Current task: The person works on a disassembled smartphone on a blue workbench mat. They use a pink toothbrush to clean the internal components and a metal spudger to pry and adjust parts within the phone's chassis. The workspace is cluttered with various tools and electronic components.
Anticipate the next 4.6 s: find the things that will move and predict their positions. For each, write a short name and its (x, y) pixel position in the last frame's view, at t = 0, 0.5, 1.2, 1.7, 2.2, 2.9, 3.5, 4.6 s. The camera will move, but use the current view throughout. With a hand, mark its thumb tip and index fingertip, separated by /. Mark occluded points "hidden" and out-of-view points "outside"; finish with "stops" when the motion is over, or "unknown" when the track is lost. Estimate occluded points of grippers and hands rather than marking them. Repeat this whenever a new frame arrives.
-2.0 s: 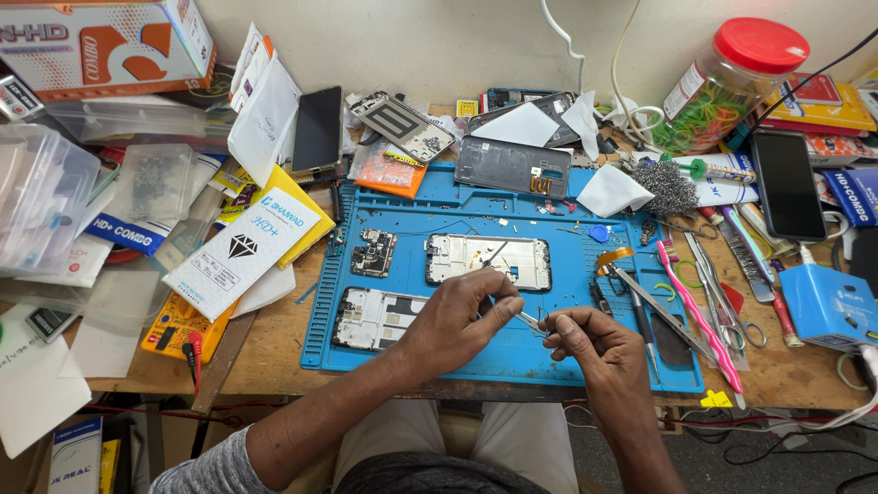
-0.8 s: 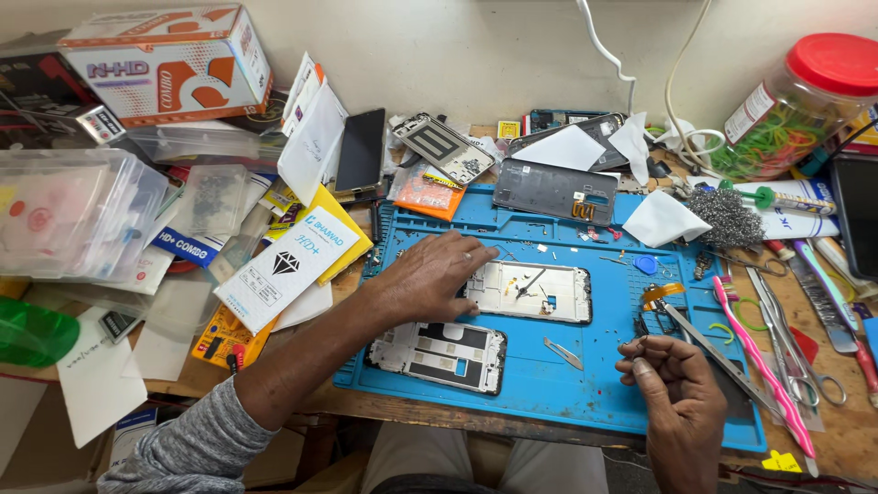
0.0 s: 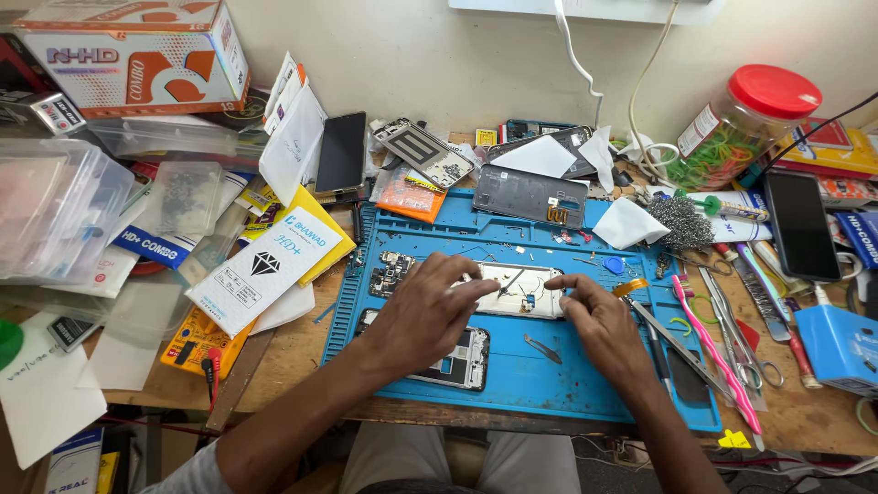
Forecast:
left hand: (469, 307)/(492, 287) (493, 284)/(528, 273) (494, 274)/(529, 272) (503, 275)/(532, 283) (505, 277)/(528, 275) (372, 372)/(377, 291) (387, 402)/(384, 302) (408, 383)/(401, 302)
right hand: (567, 301)/(552, 288) (568, 284)/(551, 279) (566, 281)/(551, 283) (564, 277)/(552, 279) (583, 296)/(577, 277) (641, 352)/(649, 335) (658, 374)/(665, 363) (596, 378)/(598, 365)

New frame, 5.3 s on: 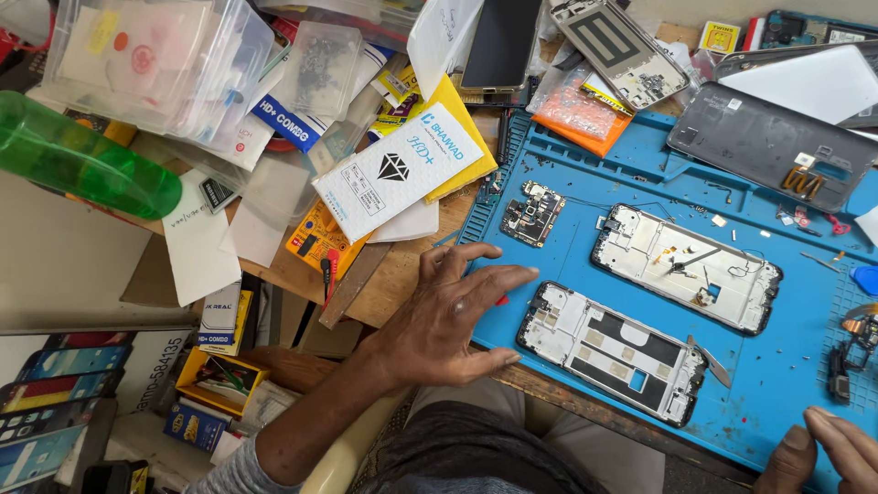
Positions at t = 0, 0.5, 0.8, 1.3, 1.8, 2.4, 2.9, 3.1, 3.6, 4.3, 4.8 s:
silver phone frame with black pads: (612, 354) (612, 354) (612, 354) (695, 382) (654, 379) (636, 382) (673, 395) (674, 424) (630, 412) (633, 388) (632, 389)
long metal tweezers: outside outside outside outside outside (781, 455) (762, 428) (866, 444) (816, 424) (771, 411) (776, 405)
left hand: (510, 362)/(529, 275) (519, 366)/(549, 269) (547, 363)/(586, 281) (551, 341)/(596, 286) (556, 352)/(589, 271) (549, 358)/(586, 273) (611, 334)/(613, 306) (638, 319)/(647, 299) (639, 324)/(637, 306) (637, 323)/(633, 312) (636, 323)/(628, 300)
right hand: (794, 449)/(806, 440) (798, 454)/(816, 445) outside outside unknown

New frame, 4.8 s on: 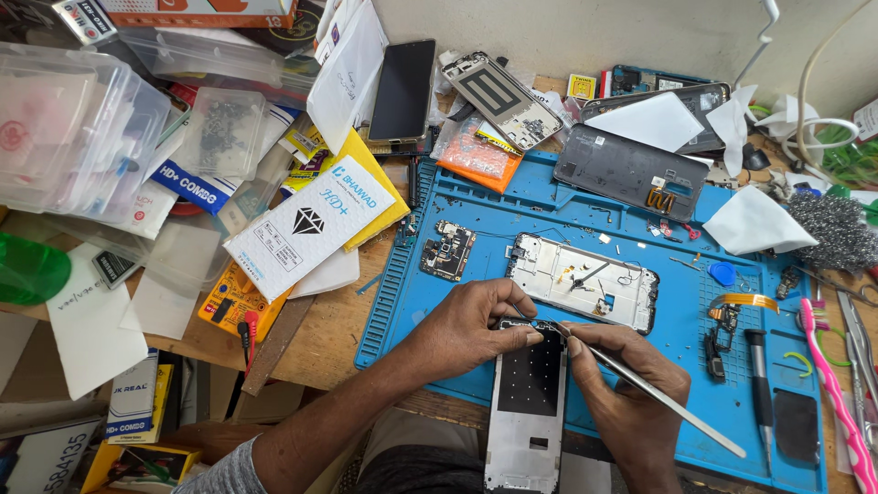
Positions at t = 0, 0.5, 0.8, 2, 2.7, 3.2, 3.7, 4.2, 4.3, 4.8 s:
silver phone frame with black pads: (528, 406) (530, 407) (531, 407) (533, 410) (528, 411) (526, 407) (497, 402) (451, 389) stops
long metal tweezers: (654, 392) (653, 376) (649, 377) (603, 326) (648, 317) (634, 433) (575, 420) (615, 404) (605, 392) (585, 385)
left hand: (535, 339)/(530, 317) (525, 326)/(528, 318) (526, 326)/(529, 320) (528, 329)/(525, 317) (529, 330)/(525, 316) (523, 324)/(511, 304) (516, 382)/(497, 303) (428, 314)/(493, 321) stops
right hand: (572, 345)/(572, 326) (576, 342)/(576, 324) (572, 343)/(572, 323) (560, 327)/(561, 316) (569, 310)/(574, 302) (562, 397)/(571, 351) (521, 390)/(530, 341) (600, 370)/(578, 331) (571, 363)/(571, 327) (548, 357)/(553, 328)

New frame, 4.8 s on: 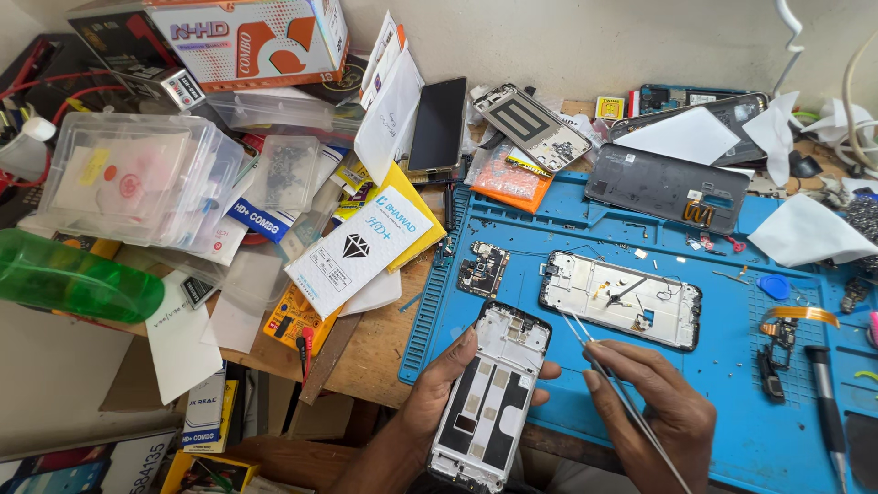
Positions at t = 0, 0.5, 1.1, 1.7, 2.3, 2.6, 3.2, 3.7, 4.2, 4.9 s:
silver phone frame with black pads: (491, 397) (473, 378) (482, 372) (483, 393) (486, 389) (489, 390) (491, 392) (493, 395) (496, 399) (497, 415)
long metal tweezers: (628, 406) (622, 395) (598, 387) (569, 398) (570, 394) (563, 395) (595, 391) (605, 390) (589, 404) (611, 389)
left hand: (467, 328)/(529, 334) (445, 325)/(494, 318) (466, 324)/(505, 317) (472, 325)/(514, 327) (476, 325)/(515, 328) (476, 328)/(514, 321) (474, 327)/(512, 314) (481, 328)/(515, 315) (481, 332)/(513, 317) (501, 333)/(516, 328)
right hand: (589, 376)/(594, 347) (601, 387)/(605, 359) (579, 400)/(587, 366) (542, 390)/(552, 356) (540, 385)/(552, 353) (536, 385)/(545, 353) (555, 377)/(562, 344) (569, 376)/(568, 345) (552, 387)/(556, 355) (569, 373)/(571, 345)

